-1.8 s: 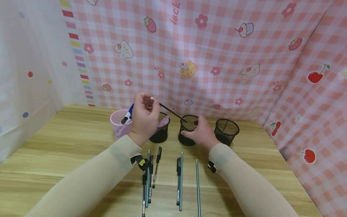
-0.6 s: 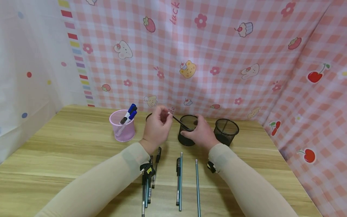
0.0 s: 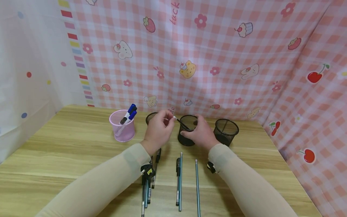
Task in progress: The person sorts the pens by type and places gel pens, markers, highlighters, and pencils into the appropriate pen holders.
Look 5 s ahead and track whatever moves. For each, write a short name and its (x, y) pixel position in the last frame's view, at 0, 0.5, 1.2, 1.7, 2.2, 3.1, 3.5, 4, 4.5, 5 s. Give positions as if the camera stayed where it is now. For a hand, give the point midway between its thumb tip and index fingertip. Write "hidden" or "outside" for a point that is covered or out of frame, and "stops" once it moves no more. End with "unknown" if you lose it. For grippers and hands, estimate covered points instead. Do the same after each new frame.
teal striped pencil: (146, 181) (146, 181) (146, 181) (147, 179) (146, 179) (147, 179) (147, 179) (147, 179) (146, 177) (146, 168)
left hand: (173, 118) (170, 122) (153, 142) (151, 151) (151, 151) (148, 154) (147, 155) (147, 155) (148, 152) (148, 140)

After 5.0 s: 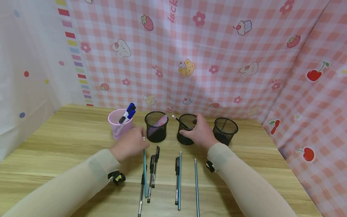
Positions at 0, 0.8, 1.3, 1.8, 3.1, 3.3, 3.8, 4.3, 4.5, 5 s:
teal striped pencil: (145, 168) (153, 144) (156, 128) (155, 116) (172, 118) (175, 120) (179, 122) stops
left hand: (147, 140) (145, 118) (141, 108) (136, 103) (156, 109) (160, 111) (167, 114) (168, 114) (169, 114) (171, 119)

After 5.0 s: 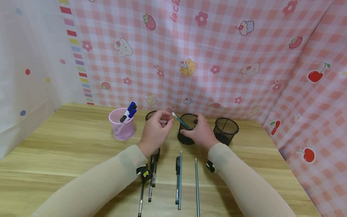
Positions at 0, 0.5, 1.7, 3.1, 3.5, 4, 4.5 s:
teal striped pencil: (181, 180) (181, 180) (182, 180) (179, 180) (176, 180) (176, 180) (175, 176)
left hand: (172, 118) (180, 144) (185, 156) (182, 151) (181, 154) (183, 150) (182, 150)

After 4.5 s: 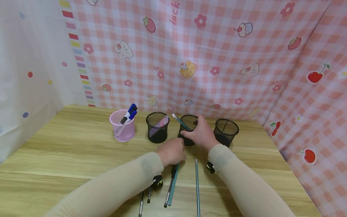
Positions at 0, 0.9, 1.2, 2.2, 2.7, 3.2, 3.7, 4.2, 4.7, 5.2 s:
teal striped pencil: (175, 177) (175, 163) (174, 154) (171, 130) (168, 122) (166, 115) (168, 116) (173, 119) (178, 121) (182, 123)
left hand: (182, 151) (178, 133) (173, 126) (158, 110) (152, 105) (146, 102) (149, 105) (159, 109) (165, 112) (171, 114)

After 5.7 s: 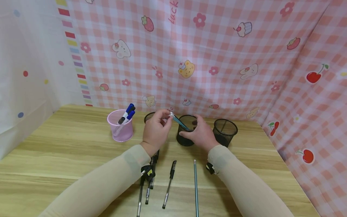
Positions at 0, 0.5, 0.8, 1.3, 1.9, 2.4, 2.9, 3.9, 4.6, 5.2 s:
teal striped pencil: (196, 189) (196, 189) (196, 189) (196, 189) (196, 189) (196, 189) (196, 189) (183, 189) (183, 187) (180, 188)
left hand: (171, 115) (171, 115) (171, 115) (171, 115) (182, 136) (197, 176) (196, 184) (186, 169) stops

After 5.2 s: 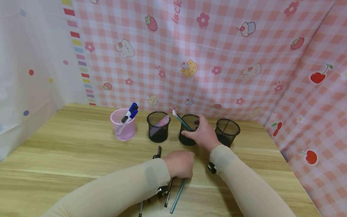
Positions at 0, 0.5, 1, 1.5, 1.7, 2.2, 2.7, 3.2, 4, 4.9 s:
teal striped pencil: (182, 187) (180, 186) (180, 184) (179, 178) (178, 176) (176, 164) (178, 149) (177, 139) (172, 125) (164, 112)
left hand: (188, 167) (190, 166) (191, 165) (189, 156) (187, 152) (182, 138) (177, 126) (173, 117) (164, 108) (152, 100)

